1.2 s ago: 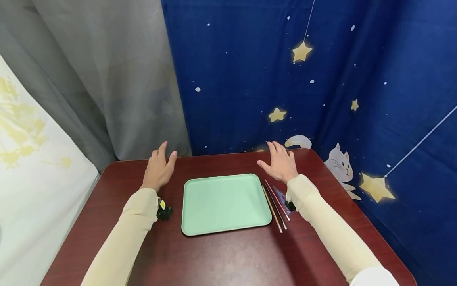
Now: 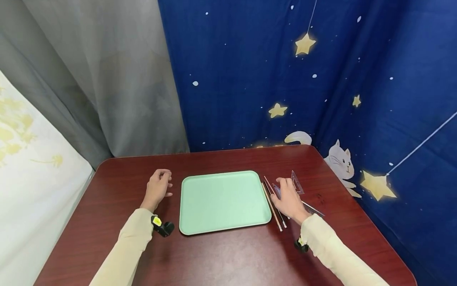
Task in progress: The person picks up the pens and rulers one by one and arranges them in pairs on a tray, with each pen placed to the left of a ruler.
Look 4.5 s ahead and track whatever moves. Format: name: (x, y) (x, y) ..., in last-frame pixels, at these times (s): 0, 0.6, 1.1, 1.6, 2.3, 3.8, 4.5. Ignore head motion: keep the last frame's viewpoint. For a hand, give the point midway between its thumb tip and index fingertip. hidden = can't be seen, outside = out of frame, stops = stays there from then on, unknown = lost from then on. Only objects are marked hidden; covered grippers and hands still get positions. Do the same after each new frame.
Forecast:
yellow wooden brush pen: (271, 207) (271, 207) (271, 207) (271, 207) (271, 204) (260, 192) (242, 193)
left hand: (165, 172) (167, 188) (172, 196) (178, 204) stops
right hand: (271, 188) (271, 208) (271, 221) (274, 224) (274, 224) (258, 211) (240, 212)

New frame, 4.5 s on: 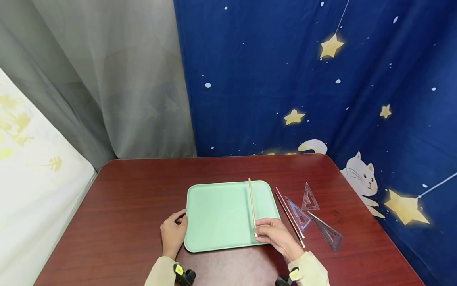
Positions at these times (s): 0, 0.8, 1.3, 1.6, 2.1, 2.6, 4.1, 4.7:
yellow wooden brush pen: (253, 207) (232, 210) (219, 211) (212, 213) (204, 214) (200, 215) (198, 219) (197, 219)
right hand: (250, 229) (229, 233) (216, 234) (207, 236) (200, 236) (196, 238) stops

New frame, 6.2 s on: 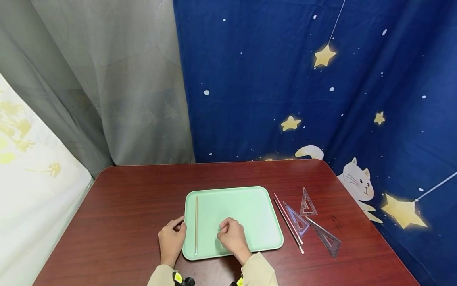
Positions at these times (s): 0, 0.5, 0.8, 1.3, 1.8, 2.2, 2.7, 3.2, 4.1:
right hand: (216, 233) (224, 231) (230, 230) (238, 228) (248, 227) (254, 226) (263, 225) (271, 224) (289, 222)

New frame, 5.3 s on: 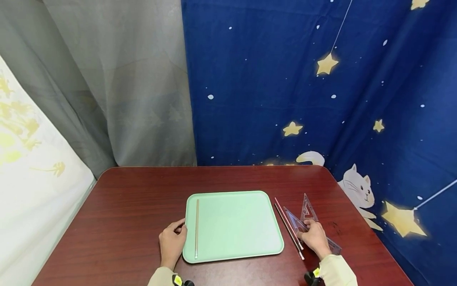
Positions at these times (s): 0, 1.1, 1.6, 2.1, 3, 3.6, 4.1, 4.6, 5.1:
clear blue triangle ruler: (296, 224) (298, 228) (297, 228) (298, 234) (293, 230) (284, 227) (277, 225) (268, 225) (257, 223)
right hand: (298, 229) (298, 234) (301, 234) (301, 232) (294, 231) (287, 231) (280, 228) (270, 228) (259, 228)

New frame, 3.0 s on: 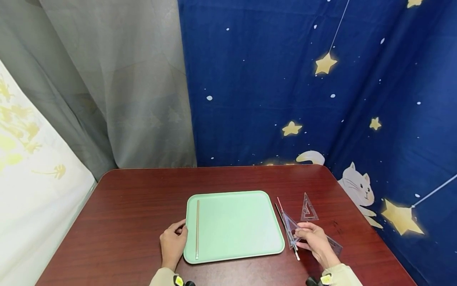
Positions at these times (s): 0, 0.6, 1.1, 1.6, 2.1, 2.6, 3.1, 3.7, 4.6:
clear blue triangle ruler: (291, 230) (283, 227) (276, 226) (267, 225) (256, 224) (246, 223) (236, 224) (225, 226) (212, 227)
right hand: (294, 231) (287, 230) (279, 228) (270, 228) (259, 227) (249, 227) (238, 227) (226, 226) (212, 227)

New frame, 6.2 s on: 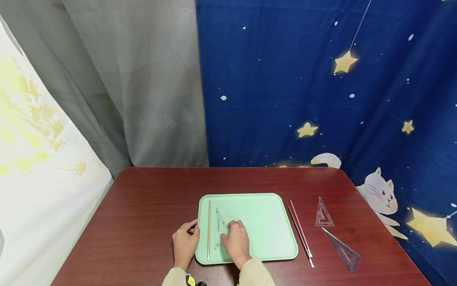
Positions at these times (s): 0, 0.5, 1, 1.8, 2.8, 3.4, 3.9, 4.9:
right hand: (221, 232) (222, 233) (222, 231) (233, 229) (246, 230) (259, 230) (267, 229) (287, 234)

